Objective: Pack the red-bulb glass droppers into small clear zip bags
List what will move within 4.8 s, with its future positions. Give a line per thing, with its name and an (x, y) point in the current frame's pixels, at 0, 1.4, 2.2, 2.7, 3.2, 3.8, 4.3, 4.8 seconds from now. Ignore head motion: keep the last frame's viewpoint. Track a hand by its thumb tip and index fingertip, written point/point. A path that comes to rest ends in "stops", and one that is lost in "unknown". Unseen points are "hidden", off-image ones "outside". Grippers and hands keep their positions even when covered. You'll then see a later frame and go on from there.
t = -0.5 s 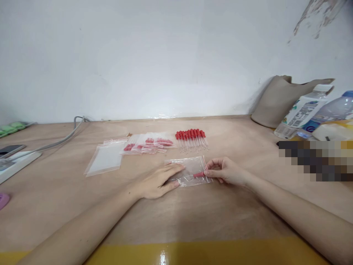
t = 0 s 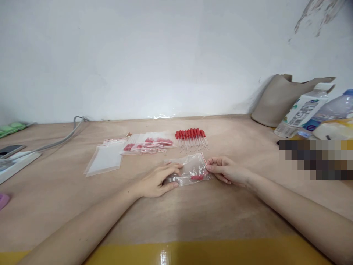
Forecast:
red-bulb glass dropper: (205, 138) (213, 137) (205, 162) (196, 173) (189, 176) stops
red-bulb glass dropper: hidden hidden (205, 139) (205, 139) (205, 139) (210, 139) (211, 146) (212, 157)
left hand: (177, 184)/(181, 178) (179, 183)/(186, 174) (180, 184)/(187, 168) (180, 185)/(187, 168) (180, 184)/(188, 171) (179, 184)/(188, 172) (179, 184)/(188, 172) (180, 184)/(188, 167)
right hand: (205, 166)/(209, 171) (211, 136)/(214, 129) (213, 157)/(216, 156) (205, 173)/(207, 171) (211, 144)/(213, 145) (209, 134)/(214, 133) unknown

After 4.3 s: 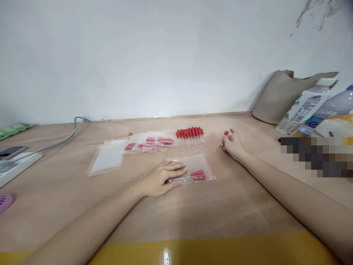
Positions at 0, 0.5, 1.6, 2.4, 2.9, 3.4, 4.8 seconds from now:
red-bulb glass dropper: (212, 144) (213, 155) (189, 171) stops
red-bulb glass dropper: hidden hidden (203, 136) (211, 135) (210, 137) (224, 136) (195, 167)

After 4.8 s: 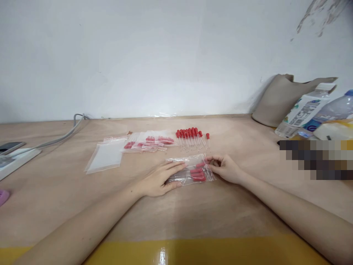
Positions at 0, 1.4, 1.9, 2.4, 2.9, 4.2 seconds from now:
clear zip bag: (190, 169) (191, 169) (191, 169) (190, 170) (190, 169) (162, 137)
red-bulb glass dropper: (207, 141) (218, 148) (202, 160) (192, 162) (187, 164) hidden
left hand: (181, 184)/(188, 165) (181, 184)/(187, 167) (181, 184)/(188, 165) (181, 184)/(188, 166) (181, 184)/(188, 166) (169, 165)/(172, 155)
right hand: (205, 166)/(202, 163) (218, 145)/(225, 142) (207, 160)/(209, 158) (201, 159)/(202, 158) (204, 158)/(201, 159) (173, 142)/(170, 142)

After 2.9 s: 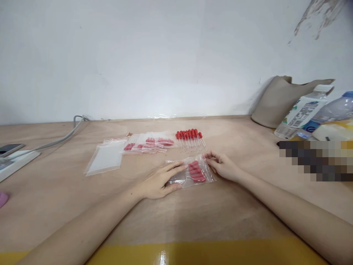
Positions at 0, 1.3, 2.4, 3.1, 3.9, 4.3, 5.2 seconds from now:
clear zip bag: (190, 171) (162, 139) (165, 139) stops
clear zip bag: (106, 159) (106, 159) (112, 151) (194, 173) (190, 170) (189, 169) (193, 171)
red-bulb glass dropper: (202, 140) (202, 140) (204, 136) (223, 146) (207, 156) (202, 164) (202, 171)
left hand: (181, 186)/(188, 167) (169, 167)/(172, 157) (108, 154)/(111, 155) (181, 188)/(190, 170) (182, 178)/(182, 163) (181, 175)/(182, 161) (184, 183)/(187, 167)
right hand: (204, 159)/(201, 160) (173, 144)/(170, 143) (201, 137)/(202, 138) (216, 149)/(229, 135) (211, 153)/(213, 152) (206, 163)/(207, 161) (208, 174)/(204, 171)

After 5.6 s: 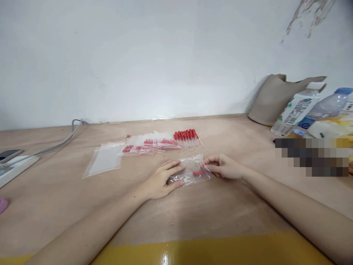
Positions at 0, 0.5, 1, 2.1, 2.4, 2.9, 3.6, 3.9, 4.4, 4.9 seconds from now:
red-bulb glass dropper: hidden (200, 142) (202, 141) (219, 150) (216, 153) (206, 163) (191, 172) stops
left hand: (183, 183)/(186, 167) (182, 189)/(183, 175) (178, 178)/(185, 173) (180, 182)/(185, 171) (180, 182)/(185, 170) (180, 184)/(185, 169) (181, 184)/(186, 168) (181, 184)/(187, 169) (181, 185)/(189, 172) (181, 185)/(189, 171)
right hand: (203, 169)/(202, 170) (201, 145)/(205, 142) (202, 142)/(205, 138) (214, 152)/(229, 135) (213, 151)/(221, 139) (214, 157)/(213, 156) (206, 172)/(200, 171) (205, 178)/(204, 173) (206, 145)/(210, 146) (202, 136)/(206, 134)

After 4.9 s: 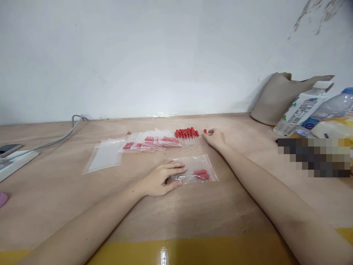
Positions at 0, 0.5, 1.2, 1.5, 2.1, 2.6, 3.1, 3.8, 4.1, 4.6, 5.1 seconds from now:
red-bulb glass dropper: (207, 136) (207, 144) (206, 161) (209, 165) (192, 168) stops
red-bulb glass dropper: hidden (199, 138) (199, 138) (199, 138) (199, 138) (203, 138) (212, 139) (205, 157) (202, 162) (191, 166) (190, 166)

